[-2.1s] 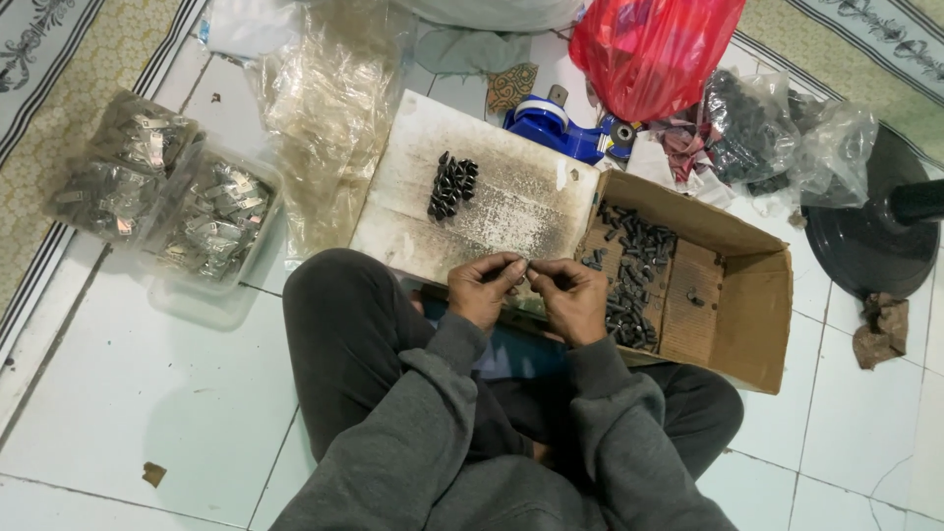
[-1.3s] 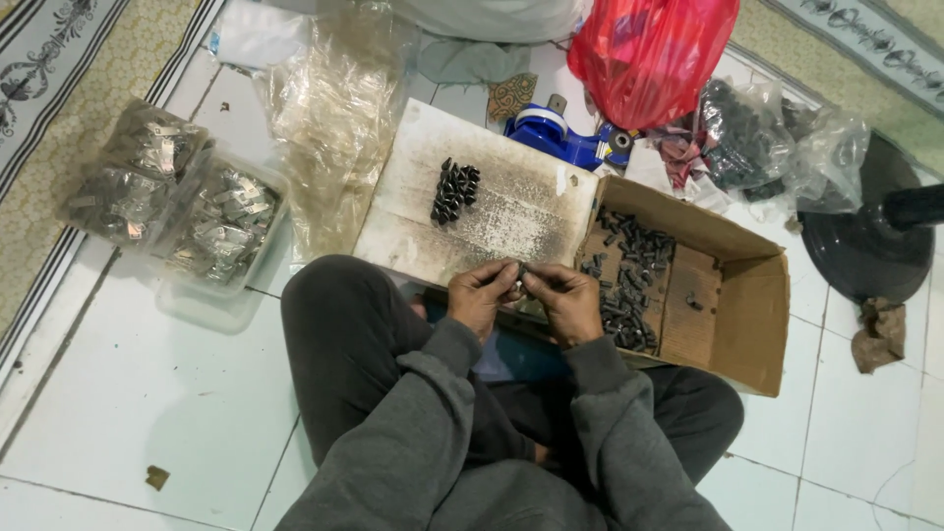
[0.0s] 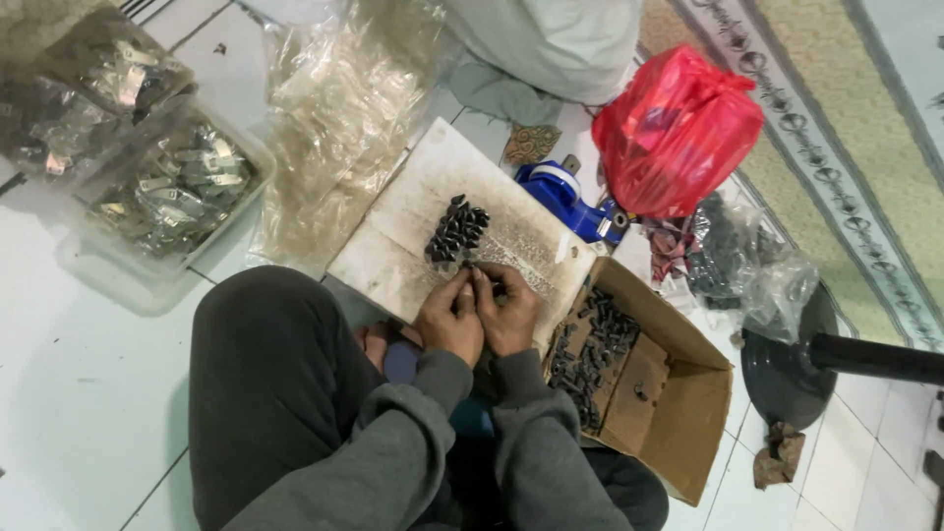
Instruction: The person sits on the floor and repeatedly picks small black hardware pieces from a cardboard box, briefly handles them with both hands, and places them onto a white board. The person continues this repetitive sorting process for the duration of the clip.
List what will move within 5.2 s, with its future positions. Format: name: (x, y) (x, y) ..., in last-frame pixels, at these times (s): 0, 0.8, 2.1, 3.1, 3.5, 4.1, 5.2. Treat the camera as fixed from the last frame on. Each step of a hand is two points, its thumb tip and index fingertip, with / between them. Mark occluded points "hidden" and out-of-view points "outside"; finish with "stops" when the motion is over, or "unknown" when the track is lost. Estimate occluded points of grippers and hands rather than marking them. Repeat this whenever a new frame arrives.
small black hardware piece: hidden hidden hidden hidden hidden (635, 357) (526, 349)
left hand: (465, 287)/(466, 269) (470, 282)/(467, 248) (509, 332)/(505, 314) (558, 352)/(566, 313) (573, 326)/(576, 315) (595, 345)/(603, 330) (507, 348)/(501, 330)
right hand: (478, 272)/(477, 268) (479, 255)/(481, 248) (574, 336)/(573, 327) (599, 356)/(600, 347) (594, 350)/(594, 348) (631, 365)/(637, 349) (541, 365)/(544, 357)

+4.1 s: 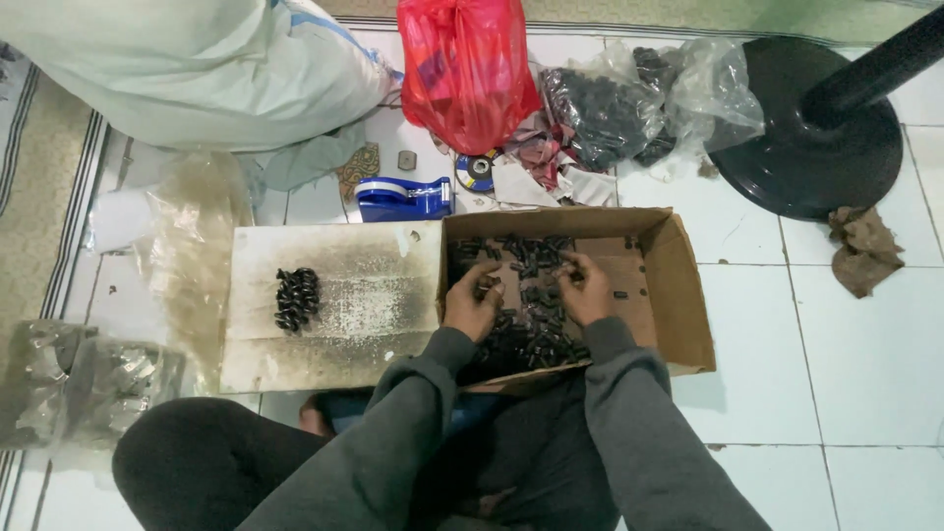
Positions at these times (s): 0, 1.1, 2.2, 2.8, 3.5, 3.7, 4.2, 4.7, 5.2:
small black hardware piece: (565, 264) (412, 338) (408, 343) (396, 340) (333, 326) stops
left hand: (495, 286)/(498, 268) (402, 346)/(398, 334) (406, 351)/(399, 340) (394, 349)/(388, 339) (342, 360)/(339, 357) (336, 359)/(332, 358) (340, 359)/(337, 353) stops
right hand: (565, 273)/(564, 256) (420, 344)/(422, 336) (412, 351)/(413, 343) (396, 350)/(401, 339) (349, 330)/(345, 321) stops

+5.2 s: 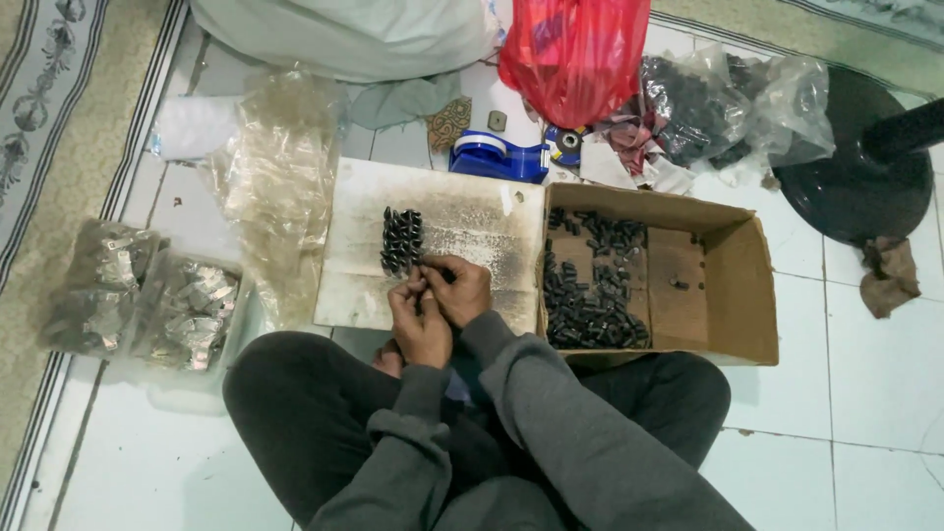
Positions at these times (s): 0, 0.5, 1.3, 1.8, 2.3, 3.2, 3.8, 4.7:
small black hardware piece: hidden hidden hidden hidden (594, 258) (595, 279) (574, 291) (480, 293)
left hand: (423, 293)/(419, 288) (470, 295)/(465, 292) (629, 312)/(619, 306) (574, 285)/(573, 267) (565, 286)/(561, 279) (584, 277)/(577, 272) (567, 289)/(557, 282) (480, 294)/(463, 291)
right hand: (428, 270)/(425, 260) (476, 271)/(472, 264) (586, 262)/(585, 254) (576, 265)/(574, 266) (596, 260)/(593, 257) (611, 285)/(610, 281) (578, 302)/(582, 293) (485, 301)/(487, 294)

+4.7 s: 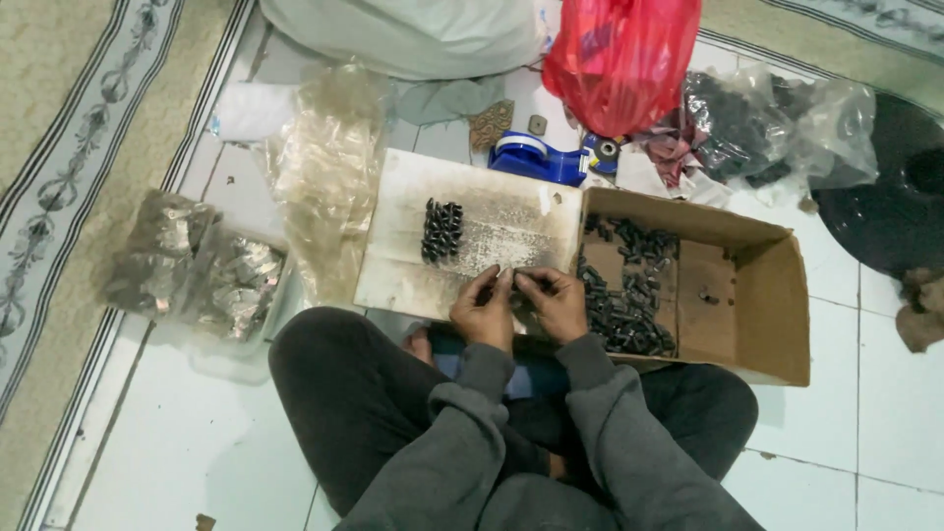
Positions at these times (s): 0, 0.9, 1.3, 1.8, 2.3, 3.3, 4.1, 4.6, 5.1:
small black hardware piece: (512, 271) (454, 259) (456, 262) hidden hidden hidden hidden hidden hidden
small black hardware piece: hidden hidden hidden hidden hidden hidden hidden (648, 278) (615, 274)
left hand: (511, 273)/(495, 269) (445, 285)/(436, 276) (446, 286)/(437, 278) (504, 291)/(503, 283) (608, 281)/(610, 270) (602, 285)/(604, 282) (600, 297)/(595, 300) (617, 273)/(611, 264) (616, 269)/(607, 263)
right hand: (516, 280)/(518, 274) (458, 262)/(469, 262) (460, 265)/(470, 266) (519, 274)/(528, 279) (662, 273)/(671, 267) (620, 300)/(623, 307) (627, 294)/(628, 292) (648, 279)/(650, 272) (617, 277)/(617, 278)

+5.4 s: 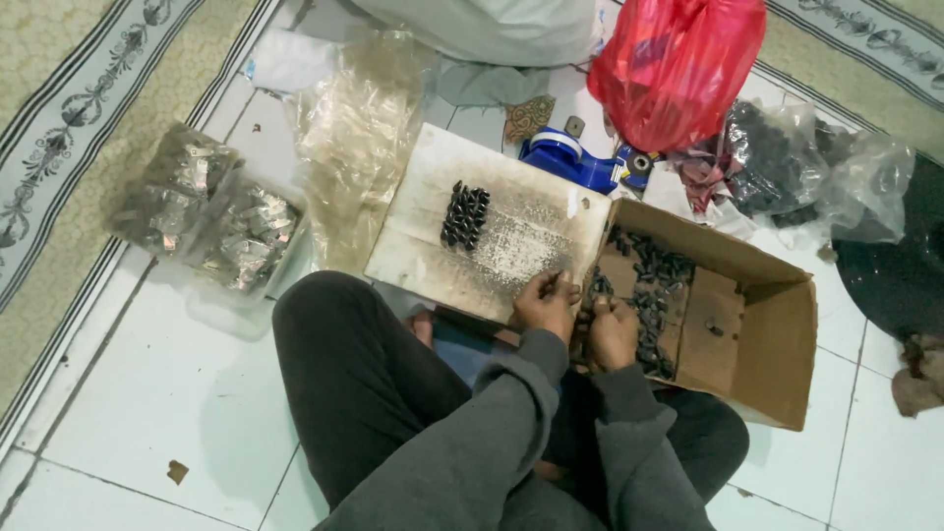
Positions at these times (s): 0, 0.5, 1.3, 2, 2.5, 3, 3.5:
small black hardware piece: (597, 302) (561, 280) (519, 278) (525, 284) (531, 286) (526, 285) (521, 224)
left hand: (570, 276)/(564, 276) (517, 269)/(524, 270) (510, 273)/(514, 275) (518, 279)/(514, 276) (522, 281)/(518, 277) (516, 285)/(518, 282) (527, 251)/(518, 230)
right hand: (604, 297)/(601, 299) (570, 280)/(570, 278) (530, 280)/(531, 275) (532, 291)/(531, 281) (540, 290)/(540, 284) (534, 296)/(536, 284) (526, 233)/(530, 225)

